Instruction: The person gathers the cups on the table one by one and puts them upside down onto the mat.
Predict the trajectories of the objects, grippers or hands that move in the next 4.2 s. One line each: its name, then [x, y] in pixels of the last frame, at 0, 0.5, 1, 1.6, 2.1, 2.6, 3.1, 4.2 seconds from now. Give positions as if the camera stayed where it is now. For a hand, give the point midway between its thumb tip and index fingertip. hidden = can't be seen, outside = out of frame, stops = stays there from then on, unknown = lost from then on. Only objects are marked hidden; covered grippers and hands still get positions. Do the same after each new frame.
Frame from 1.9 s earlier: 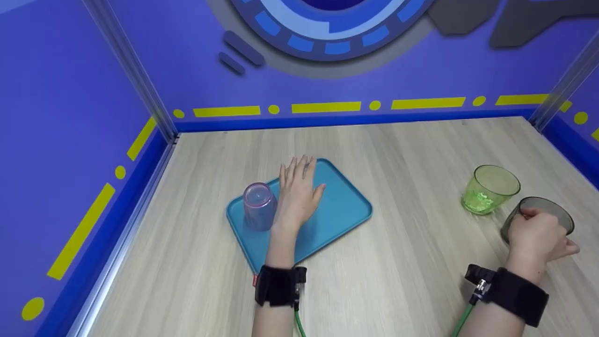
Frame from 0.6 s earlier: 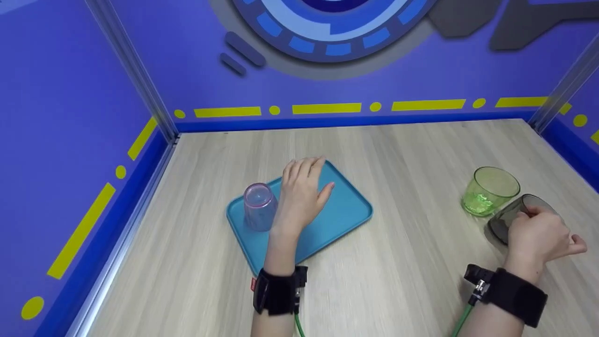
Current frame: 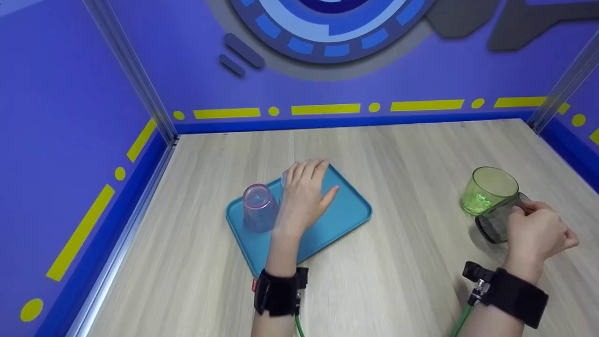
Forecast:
smoky gray transparent cup: [505, 218] [489, 212] [470, 205] [459, 201] [457, 197] [438, 190] [430, 188] [402, 186]
right hand: [523, 211] [506, 198] [487, 192] [478, 188] [477, 187] [458, 182] [449, 180] [419, 179]

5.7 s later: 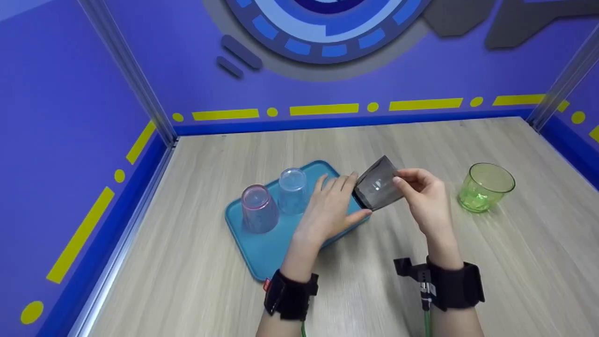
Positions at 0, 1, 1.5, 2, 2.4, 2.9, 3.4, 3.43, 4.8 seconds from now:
smoky gray transparent cup: [379, 184] [374, 183] [374, 183] [373, 182] [371, 182] [370, 181] stops

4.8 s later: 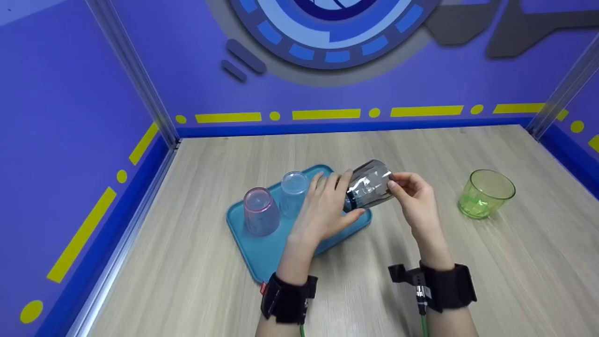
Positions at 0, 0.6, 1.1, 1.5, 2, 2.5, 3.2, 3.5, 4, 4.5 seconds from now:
smoky gray transparent cup: [368, 185] [367, 185] [366, 185] [365, 185] [363, 186] [362, 186] [361, 186] [359, 187] [357, 188] [354, 189]
right hand: [393, 184] [392, 185] [390, 185] [390, 185] [388, 186] [387, 187] [385, 188] [384, 189] [381, 191] [379, 191]

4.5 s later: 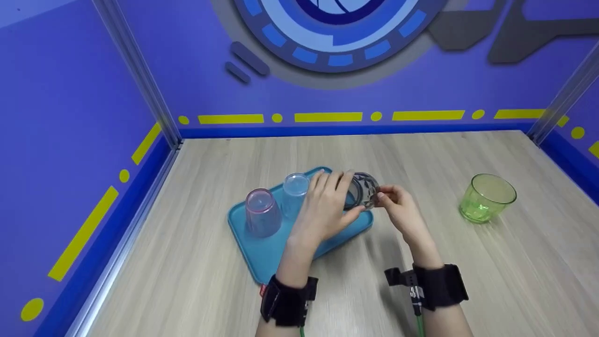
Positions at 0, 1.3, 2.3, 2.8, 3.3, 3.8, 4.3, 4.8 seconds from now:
right hand: [381, 194] [374, 198] [369, 202] [369, 203] [368, 203] [367, 206] [369, 204] [374, 202]

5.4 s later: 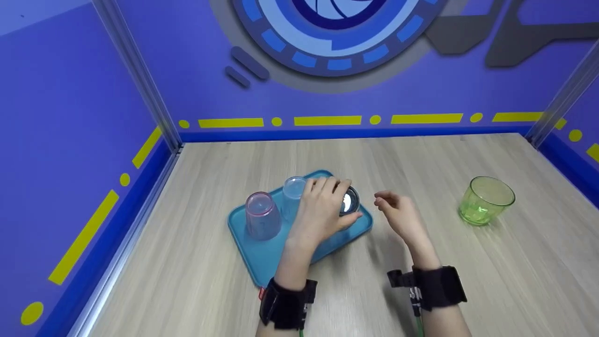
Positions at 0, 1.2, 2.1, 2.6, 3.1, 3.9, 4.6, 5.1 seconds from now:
smoky gray transparent cup: [343, 202] [335, 211] [328, 217] [325, 220] [323, 221] [321, 222] [318, 224] [316, 225]
left hand: [359, 201] [351, 206] [344, 210] [341, 212] [339, 211] [336, 212] [333, 211] [329, 210]
right hand: [379, 199] [406, 194] [438, 192] [442, 191] [448, 190] [459, 191] [467, 193] [472, 195]

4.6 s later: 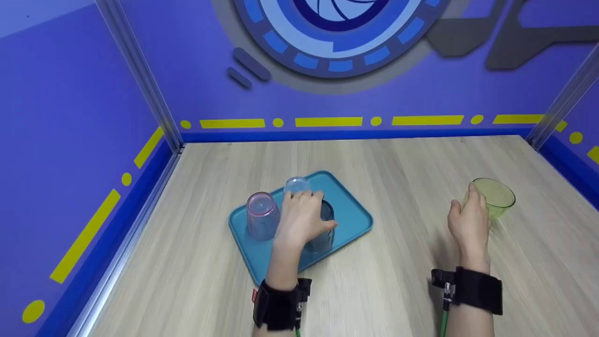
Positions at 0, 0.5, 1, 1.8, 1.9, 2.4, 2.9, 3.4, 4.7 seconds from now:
smoky gray transparent cup: [318, 225] [316, 226] [313, 227] [310, 226] [309, 226] [308, 227] [306, 227] [304, 227] [297, 229]
green transparent cup: [490, 200] [490, 200] [490, 200] [490, 200] [490, 200] [490, 200] [487, 200] [484, 202] [476, 206]
left hand: [333, 211] [330, 211] [326, 212] [324, 212] [323, 212] [321, 212] [320, 213] [317, 214] [309, 217]

